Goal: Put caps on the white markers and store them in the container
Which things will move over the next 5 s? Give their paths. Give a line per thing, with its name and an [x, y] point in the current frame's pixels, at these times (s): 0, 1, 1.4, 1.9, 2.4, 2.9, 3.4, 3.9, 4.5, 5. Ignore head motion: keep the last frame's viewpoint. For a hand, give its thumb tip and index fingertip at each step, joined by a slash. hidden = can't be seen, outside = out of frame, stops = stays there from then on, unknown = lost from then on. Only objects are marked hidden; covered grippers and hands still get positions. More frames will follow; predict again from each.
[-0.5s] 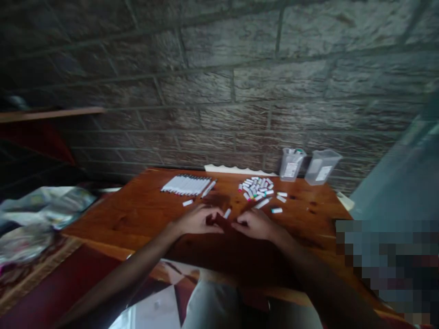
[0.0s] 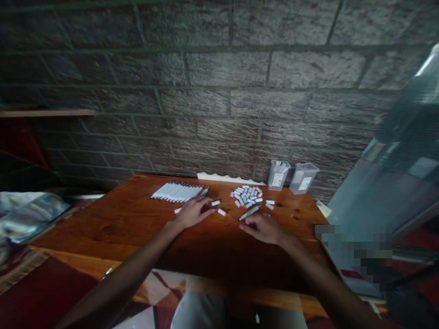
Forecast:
white dual-tip marker: [249, 213] [249, 213] [249, 213] [244, 220] [213, 207] [208, 198] [204, 190] [228, 191] stops
white marker cap with teal end: [262, 214] [256, 209] hidden hidden hidden [256, 217] [257, 215] [254, 207] [246, 209] [242, 207]
white marker cap with green end: [215, 203] [226, 205] [233, 204] hidden hidden hidden hidden hidden hidden hidden
left hand: [212, 209]/[211, 204] [231, 209]/[231, 199] [237, 206]/[235, 193] [214, 194]/[213, 190] [199, 192]/[196, 189] [207, 196]/[205, 196] [203, 195]/[201, 194] [229, 190]/[230, 190] [227, 191]/[226, 188] [228, 194]/[230, 186]
right hand: [241, 226]/[251, 232] [259, 211]/[255, 206] [250, 219]/[242, 213] [253, 219]/[243, 217] [219, 204]/[214, 206] [248, 203]/[246, 201] [255, 218]/[255, 217] [254, 210]/[252, 208] [248, 218]/[244, 214] [244, 216]/[244, 213]

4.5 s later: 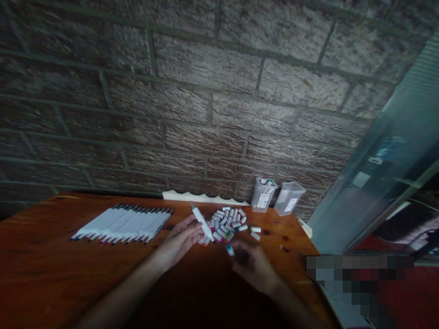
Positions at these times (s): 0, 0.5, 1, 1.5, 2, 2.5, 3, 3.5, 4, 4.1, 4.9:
white dual-tip marker: [202, 223] [199, 229] [201, 232] [194, 233] [188, 224] [163, 221] [135, 227] [149, 226] [177, 228] [179, 231] [161, 226]
white marker cap with teal end: [230, 249] [226, 252] [229, 250] [228, 244] [243, 237] [238, 240] [233, 243] hidden hidden hidden hidden
left hand: [204, 224]/[203, 217] [205, 229]/[208, 214] [205, 233]/[208, 221] [204, 233]/[206, 225] [196, 220]/[198, 212] [185, 208]/[186, 205] [188, 218]/[198, 213] [183, 205]/[193, 209] [194, 214]/[201, 215] [197, 219]/[205, 217] [200, 229]/[210, 225]
right hand: [232, 260]/[226, 253] [227, 261]/[226, 253] [230, 257]/[230, 250] [231, 254]/[230, 244] [245, 239]/[246, 234] [223, 217]/[220, 217] [216, 219]/[216, 222] [206, 249]/[207, 245] [201, 258]/[203, 249] [201, 258]/[203, 248] [207, 253]/[208, 246]

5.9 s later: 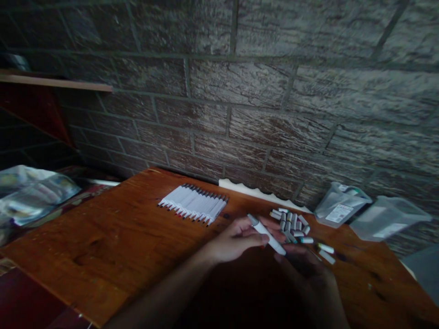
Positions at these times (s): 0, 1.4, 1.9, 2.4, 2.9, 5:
white dual-tip marker: [266, 235] [257, 209] [261, 220] [263, 227] [270, 241] [328, 265]
white marker cap with dark end: [281, 250] hidden hidden hidden [254, 239] [324, 286]
white marker cap with dark end: hidden hidden [293, 204] [302, 228] [307, 250] [335, 249]
left hand: [271, 239]/[278, 232] [256, 214]/[258, 219] [262, 224]/[264, 222] [263, 232]/[264, 225] [270, 248]/[269, 239] [235, 200]/[238, 191]
right hand: [277, 256]/[280, 250] [272, 216]/[270, 210] [288, 211]/[284, 205] [306, 231]/[298, 223] [313, 232]/[298, 241] [345, 228]/[330, 262]

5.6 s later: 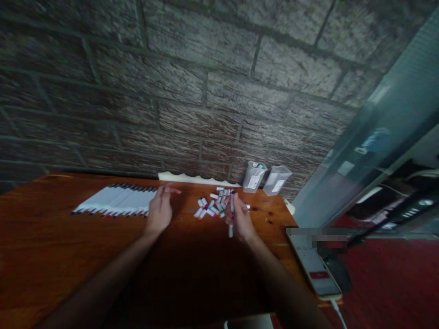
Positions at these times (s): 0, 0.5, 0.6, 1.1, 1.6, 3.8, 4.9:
white marker cap with dark end: [233, 199] [234, 196] [234, 198] [241, 203] [238, 203] [242, 200] [237, 203]
left hand: [166, 188]/[176, 191] [168, 188]/[177, 190] [170, 188]/[177, 188] [173, 189]/[178, 186] [183, 196]/[190, 199] [186, 199]/[189, 199] [194, 205]/[193, 199]
right hand: [235, 194]/[225, 202] [231, 195]/[228, 199] [230, 196]/[229, 200] [244, 191]/[239, 213] [241, 192]/[232, 205] [248, 190]/[240, 206] [244, 189]/[237, 210]

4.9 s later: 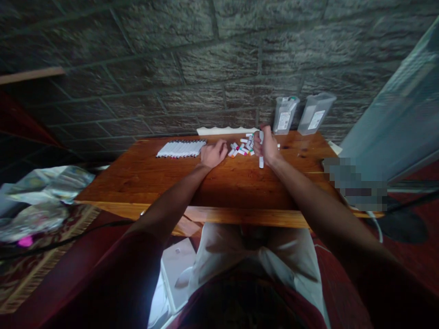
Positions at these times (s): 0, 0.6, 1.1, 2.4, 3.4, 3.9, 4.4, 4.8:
white dual-tip marker: [261, 152] [250, 144] [255, 143] [257, 146] [273, 116] [280, 102] stops
white dual-tip marker: hidden hidden hidden hidden [198, 151] [211, 150] [227, 148] [227, 146]
white marker cap with dark end: [261, 163] [249, 156] [251, 155] [254, 155] hidden hidden hidden hidden
white marker cap with dark end: [261, 137] [253, 136] [260, 133] [262, 134] [276, 110] [282, 99] stops
left hand: [225, 147]/[224, 144] [229, 142]/[230, 141] [229, 142]/[231, 141] [230, 143]/[231, 143] [218, 141]/[216, 140] [212, 146]/[212, 146] [230, 138]/[231, 140] [227, 140]/[228, 136]
right hand: [265, 117]/[260, 141] [254, 123]/[253, 140] [261, 122]/[260, 143] [255, 130]/[257, 147] [273, 124]/[275, 127] [262, 146]/[262, 149] [259, 151]/[258, 153] [259, 146]/[256, 144]

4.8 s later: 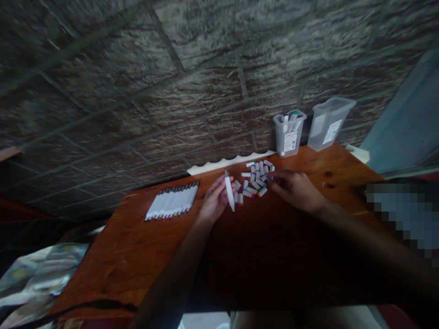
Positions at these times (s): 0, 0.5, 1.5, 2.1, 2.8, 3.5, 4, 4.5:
white marker cap with orange end: [248, 194] [248, 194] [248, 194] [248, 194] [261, 197] stops
right hand: [271, 184]/[265, 180] [268, 192]/[262, 186] [275, 182]/[273, 177] [266, 199]/[261, 198] [263, 202]/[259, 199] [264, 210]/[257, 204] stops

